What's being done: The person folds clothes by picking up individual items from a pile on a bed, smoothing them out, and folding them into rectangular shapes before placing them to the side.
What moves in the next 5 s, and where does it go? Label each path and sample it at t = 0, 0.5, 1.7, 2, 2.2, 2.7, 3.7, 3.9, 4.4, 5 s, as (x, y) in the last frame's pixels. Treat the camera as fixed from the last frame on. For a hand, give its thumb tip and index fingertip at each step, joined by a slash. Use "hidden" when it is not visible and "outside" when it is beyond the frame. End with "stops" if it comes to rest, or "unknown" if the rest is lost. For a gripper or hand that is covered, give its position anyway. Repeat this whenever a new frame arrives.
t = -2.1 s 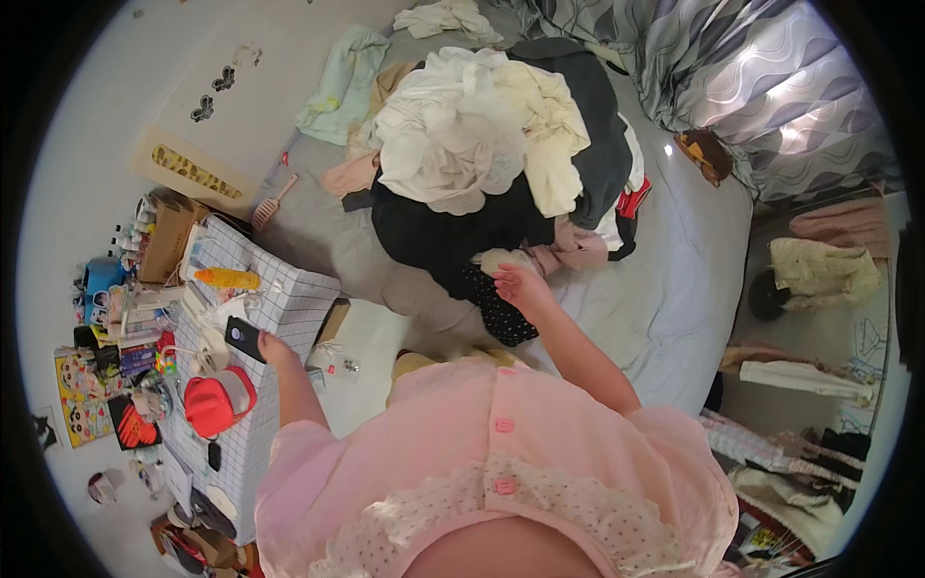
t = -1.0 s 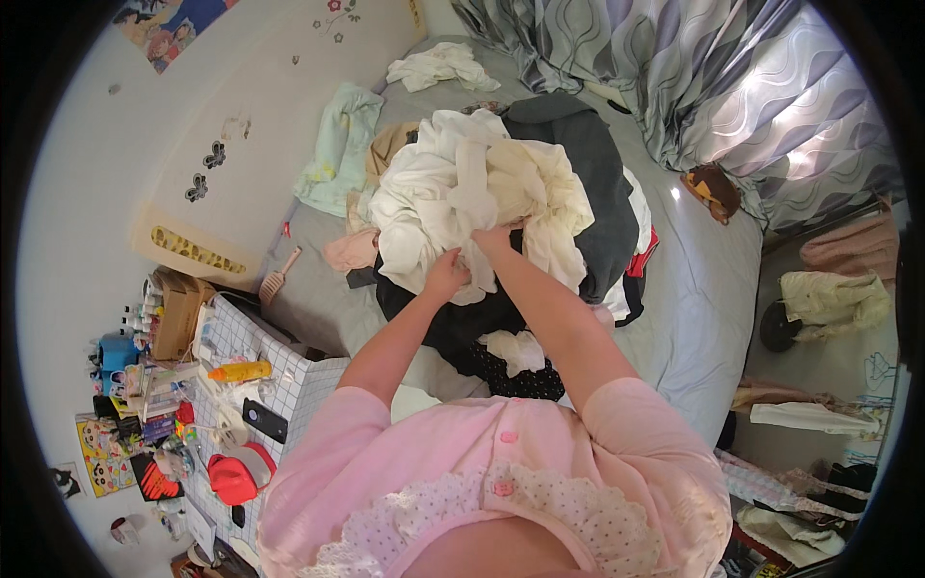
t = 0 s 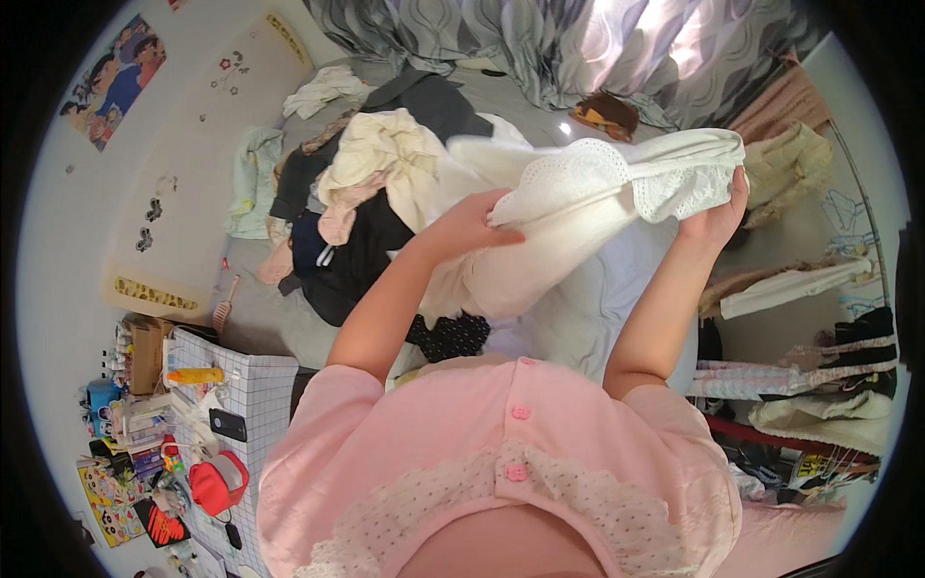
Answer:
white lace-collar blouse: (556, 210) (620, 239) (511, 268) (509, 263) (514, 259) (532, 249) (742, 336) (724, 326) (621, 270) (394, 205)
left hand: (512, 230)/(521, 207) (478, 165)/(494, 137) (454, 227)/(456, 194) (437, 205)/(451, 190) (433, 204)/(440, 196) (453, 190)/(464, 177) (596, 303)/(601, 276) (582, 290)/(585, 268) (418, 252)/(420, 225) (270, 226)/(270, 198)
right hand: (739, 171)/(723, 142) (711, 191)/(694, 173) (582, 212)/(587, 214) (598, 227)/(605, 219) (609, 221)/(614, 219) (637, 209)/(628, 199) (759, 338)/(760, 318) (741, 312)/(742, 294) (698, 279)/(710, 263) (595, 217)/(609, 196)

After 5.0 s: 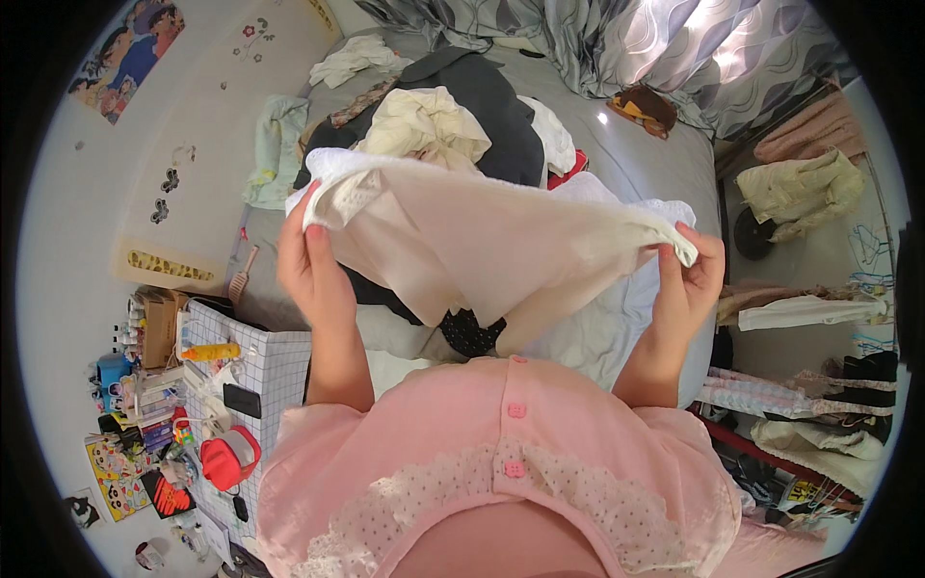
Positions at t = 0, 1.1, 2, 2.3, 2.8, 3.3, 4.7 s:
white lace-collar blouse: (484, 238) (452, 170) (446, 180) (449, 182) (441, 170) (446, 171) (457, 174)
left hand: (312, 223)/(312, 190) (391, 228)/(392, 221) (362, 212)/(359, 210) (365, 208)/(361, 203) (405, 120)/(409, 107) (438, 118)/(436, 119) (456, 234)/(449, 225)
right hand: (659, 247)/(677, 229) (428, 216)/(424, 206) (444, 293)/(448, 288) (474, 271)/(476, 268) (479, 125)/(474, 120) (479, 115)/(474, 111) (495, 215)/(500, 209)

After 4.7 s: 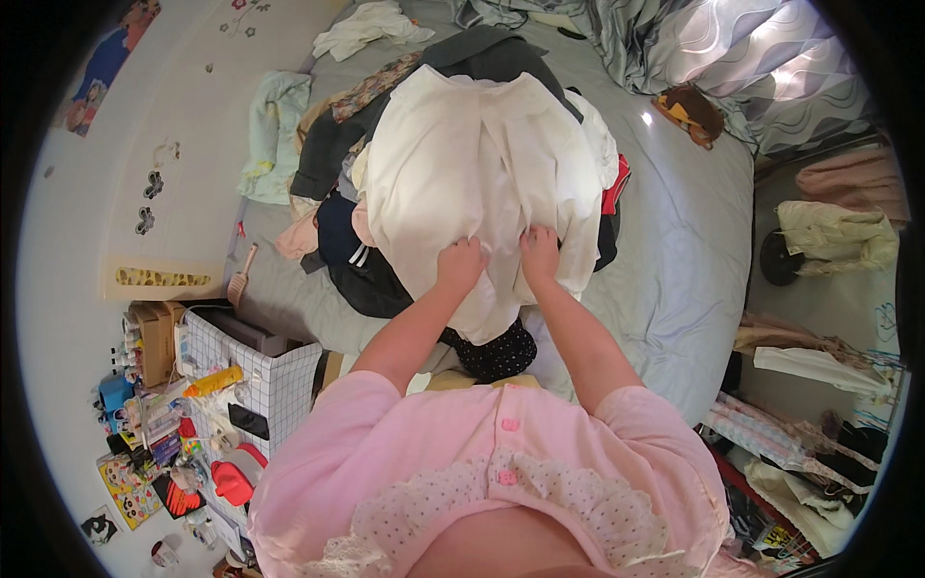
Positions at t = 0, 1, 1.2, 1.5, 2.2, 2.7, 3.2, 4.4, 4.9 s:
white lace-collar blouse: (484, 188) (478, 195) (486, 191) (482, 191) (470, 191) (474, 198) (478, 214) (459, 201) (452, 201)
left hand: (480, 261)/(473, 250) (488, 266)/(486, 260) (494, 268)/(497, 257) (495, 260)/(500, 254) (502, 253)/(506, 248) (588, 250)/(556, 180) (502, 163)/(509, 141) (389, 160)/(395, 165) (360, 173)/(369, 170)
right hand: (527, 240)/(532, 234) (531, 245)/(535, 242) (510, 250)/(504, 249) (580, 265)/(593, 260) (593, 237)/(591, 239) (608, 173)/(578, 162) (540, 197)/(564, 161) (528, 182)/(524, 175) (482, 187)/(479, 162)

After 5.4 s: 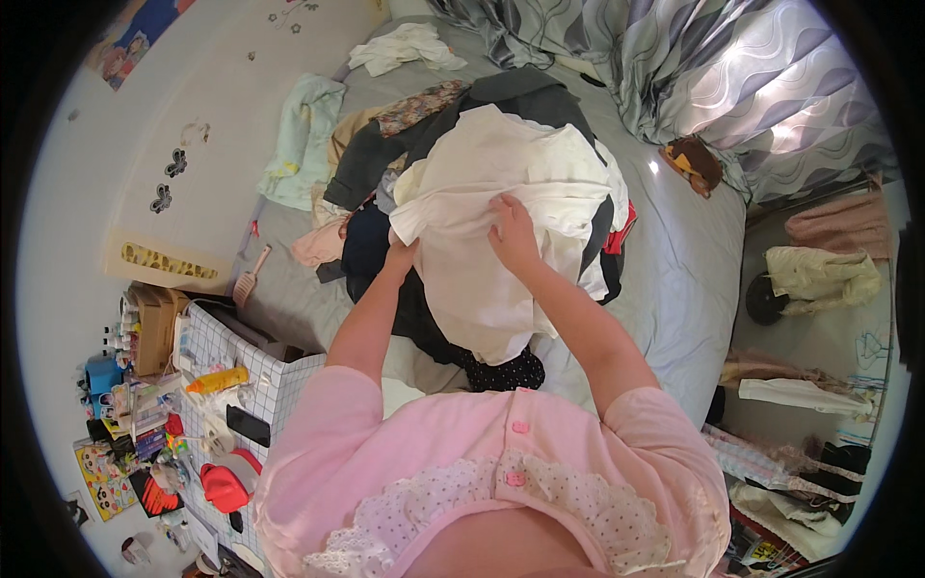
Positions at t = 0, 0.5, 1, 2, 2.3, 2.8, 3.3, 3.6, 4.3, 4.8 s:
left hand: (419, 242)/(411, 229) (433, 239)/(438, 232) (437, 242)/(441, 231) (378, 268)/(374, 261) (367, 256)/(360, 251) (425, 253)/(433, 232) (469, 279)/(467, 278) (457, 273)/(465, 265) (433, 209)/(424, 202) (460, 188)/(450, 170)
right hand: (498, 228)/(499, 200) (472, 241)/(475, 206) (451, 259)/(459, 220) (482, 241)/(463, 214) (486, 252)/(460, 223) (462, 255)/(453, 223) (471, 210)/(508, 176) (514, 192)/(519, 181) (584, 210)/(584, 209) (585, 219)/(587, 220)

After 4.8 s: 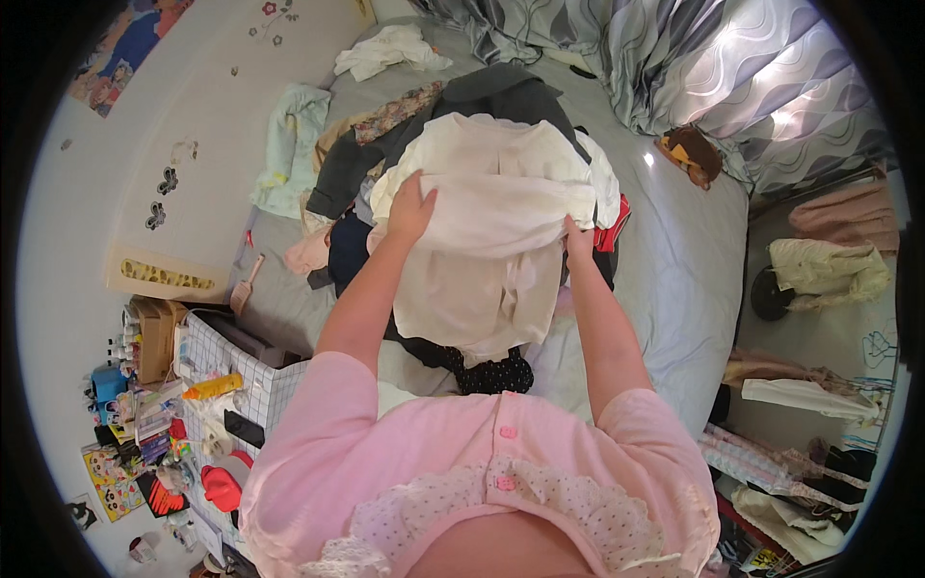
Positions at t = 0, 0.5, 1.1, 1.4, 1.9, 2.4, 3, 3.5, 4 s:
white lace-collar blouse: (484, 231) (479, 229) (489, 230) (486, 233) (484, 232) (485, 231) (484, 248) (497, 221) (485, 196)
left hand: (432, 192)/(422, 174) (411, 286)/(405, 269) (406, 309)/(400, 310) (417, 343)/(415, 333) (406, 326)/(407, 319) (408, 317)/(409, 308) (401, 330)/(408, 327) (376, 224)/(395, 219) (363, 148)/(379, 144)
right hand: (569, 216)/(572, 217) (545, 294)/(556, 279) (559, 325)/(559, 327) (543, 335)/(546, 333) (545, 312)/(569, 297) (551, 312)/(557, 316) (574, 336)/(563, 330) (631, 246)/(611, 238) (604, 167)/(595, 165)

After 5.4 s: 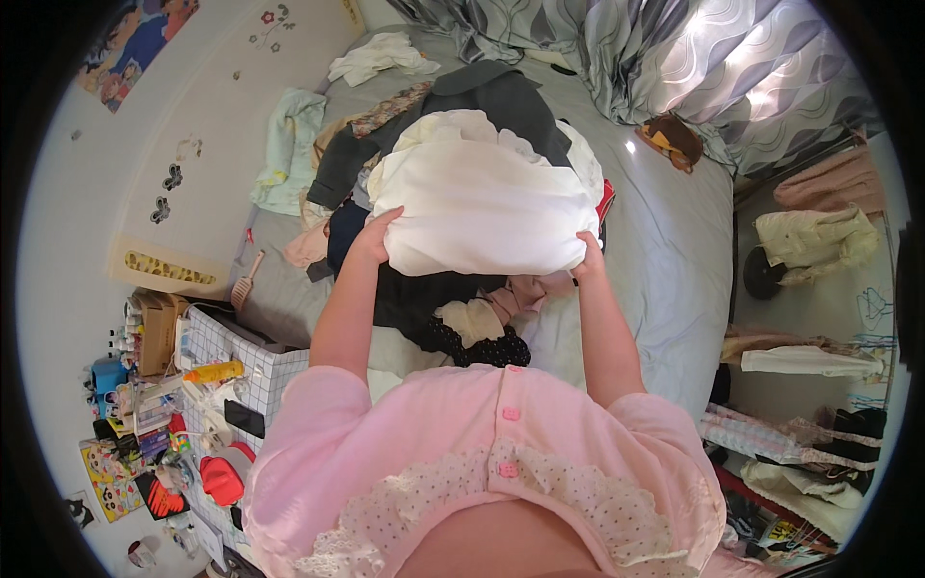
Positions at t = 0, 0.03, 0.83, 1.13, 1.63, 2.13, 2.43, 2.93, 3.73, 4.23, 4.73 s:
white lace-collar blouse: (484, 210) (485, 211) (513, 229) (491, 238) (525, 265) (581, 315) (602, 330) (630, 298) (628, 271) stops
left hand: (401, 210)/(410, 212) (401, 211)/(411, 212) (514, 208)/(490, 199) (506, 230)/(501, 210) (496, 247)/(503, 242) (566, 294)/(564, 290) (599, 307)/(592, 303) (631, 294)/(617, 268) (581, 300)/(579, 296) (485, 250)/(486, 246) (430, 169)/(424, 173)
right hand: (577, 232)/(570, 222) (579, 234)/(572, 223) (529, 236)/(535, 197) (513, 268)/(500, 234) (579, 274)/(569, 263) (632, 322)/(613, 318) (643, 346)/(630, 339) (660, 313)/(661, 304) (623, 319)/(623, 315) (529, 254)/(528, 249) (506, 244)/(505, 240)

